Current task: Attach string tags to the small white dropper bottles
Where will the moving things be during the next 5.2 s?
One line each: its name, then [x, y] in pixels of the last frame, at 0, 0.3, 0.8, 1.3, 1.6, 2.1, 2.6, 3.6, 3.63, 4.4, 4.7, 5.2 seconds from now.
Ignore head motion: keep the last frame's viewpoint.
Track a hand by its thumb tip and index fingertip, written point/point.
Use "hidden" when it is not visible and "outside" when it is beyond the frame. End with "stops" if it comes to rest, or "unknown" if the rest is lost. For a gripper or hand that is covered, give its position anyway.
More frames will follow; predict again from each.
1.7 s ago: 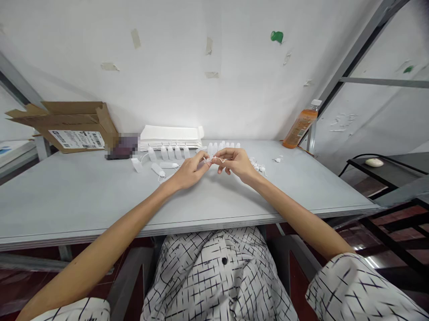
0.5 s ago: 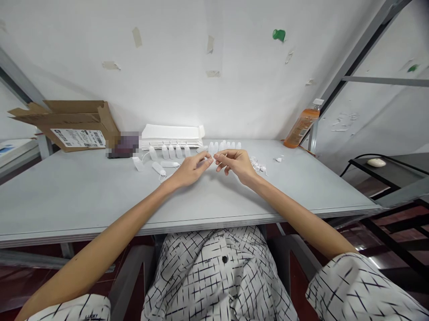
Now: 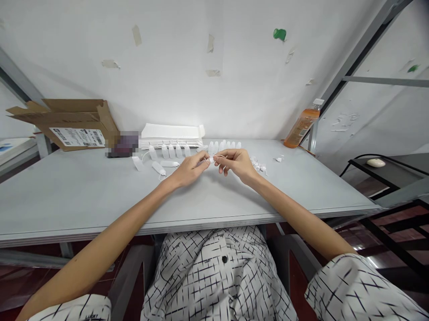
left hand: [211, 161]/[210, 165] [208, 165]/[208, 168] [207, 168]/[210, 166] [212, 166]/[210, 164] [211, 169]/[209, 160] [211, 170]/[209, 163] [213, 164]/[213, 163] [215, 159]/[211, 170] [215, 159]/[211, 170] [214, 164]/[215, 169] [215, 166]/[216, 169] [216, 166]/[219, 161]
right hand: [213, 158]/[214, 161] [211, 163]/[212, 159] [210, 164]/[211, 162] [211, 164]/[213, 161] [211, 163]/[213, 162] [210, 160]/[212, 163] [214, 160]/[213, 159] [216, 162]/[213, 159] [216, 162]/[213, 159] [212, 156]/[218, 167] [213, 154]/[222, 170] [213, 156]/[222, 171]

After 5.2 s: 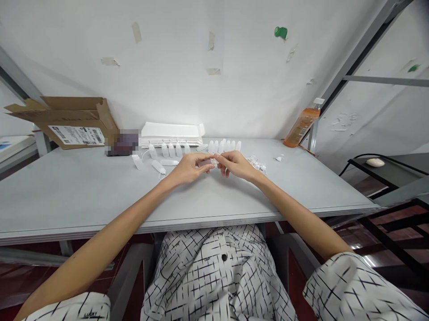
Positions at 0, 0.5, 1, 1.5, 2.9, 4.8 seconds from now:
left hand: [215, 165]/[219, 160] [213, 167]/[213, 154] [212, 167]/[215, 150] [211, 166]/[217, 149] [210, 168]/[219, 150] [213, 165]/[213, 168]
right hand: [213, 155]/[222, 169] [212, 161]/[216, 164] [213, 159]/[214, 154] [213, 160]/[211, 153] [213, 162]/[210, 160] [218, 157]/[218, 161]

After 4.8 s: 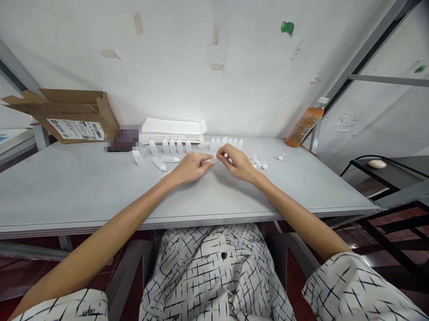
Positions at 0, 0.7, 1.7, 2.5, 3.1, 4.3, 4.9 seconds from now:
left hand: [214, 163]/[215, 166] [215, 161]/[215, 166] [212, 159]/[211, 163] [213, 158]/[213, 164] [215, 159]/[209, 164] [211, 163]/[204, 169] [210, 163]/[208, 168]
right hand: [220, 155]/[219, 159] [214, 153]/[220, 161] [216, 159]/[215, 157] [213, 157]/[215, 157] [214, 163]/[215, 159] [215, 163]/[211, 163] [216, 163]/[211, 164]

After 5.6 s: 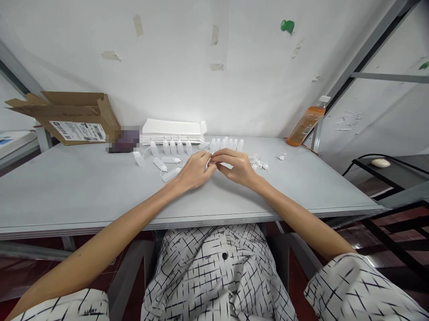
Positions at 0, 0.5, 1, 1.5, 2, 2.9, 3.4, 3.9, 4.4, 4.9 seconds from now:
left hand: [211, 163]/[210, 167] [211, 163]/[209, 167] [211, 161]/[212, 166] [212, 155]/[217, 158] [212, 159]/[216, 161] [211, 161]/[212, 166] [212, 163]/[212, 171] [214, 165]/[214, 172] [214, 166]/[212, 172] [211, 168]/[208, 172]
right hand: [218, 161]/[211, 164] [217, 161]/[209, 164] [216, 161]/[209, 163] [218, 157]/[212, 155] [215, 160]/[212, 157] [217, 161]/[209, 161] [216, 166]/[212, 163] [218, 166]/[213, 161] [216, 167]/[211, 163] [214, 167]/[209, 168]

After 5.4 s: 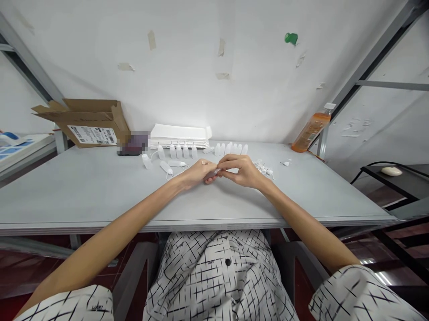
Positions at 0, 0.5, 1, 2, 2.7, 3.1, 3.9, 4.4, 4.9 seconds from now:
small white dropper bottle: [215, 172] [217, 164] [218, 162] [220, 163] [217, 163] [216, 162] [215, 162] [214, 161] [216, 157]
white string tag: hidden [223, 161] [224, 162] [224, 165] [221, 166] [220, 174] [220, 177] [218, 176] [221, 165]
left hand: [219, 171]/[216, 177] [221, 168]/[220, 172] [220, 162]/[219, 169] [223, 163]/[219, 171] [222, 157]/[220, 169] [222, 154]/[214, 166] [217, 158]/[212, 168] [215, 155]/[213, 165] [217, 152]/[215, 163]
right hand: [219, 171]/[214, 174] [223, 162]/[219, 160] [225, 161]/[219, 160] [224, 156]/[230, 168] [222, 156]/[230, 170] [221, 156]/[228, 171] [218, 162]/[227, 173] [218, 161]/[224, 172] [228, 150]/[225, 164]

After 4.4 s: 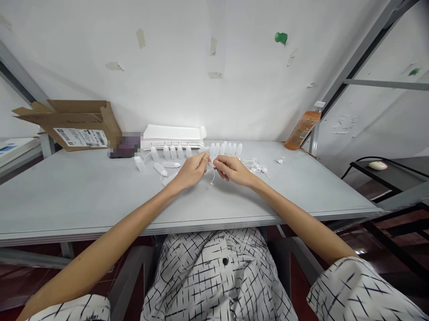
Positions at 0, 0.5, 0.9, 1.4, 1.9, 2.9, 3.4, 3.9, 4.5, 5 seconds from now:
white string tag: [213, 176] [216, 165] [213, 162] [212, 164] [216, 156] [213, 158] [213, 156] [215, 156] [215, 160] [216, 160]
right hand: [213, 161]/[219, 172] [222, 150]/[220, 163] [214, 167]/[215, 166] [212, 166]/[216, 164] [218, 159]/[219, 159] [218, 163]/[216, 160] [218, 162]/[218, 157] [218, 158]/[218, 156] stops

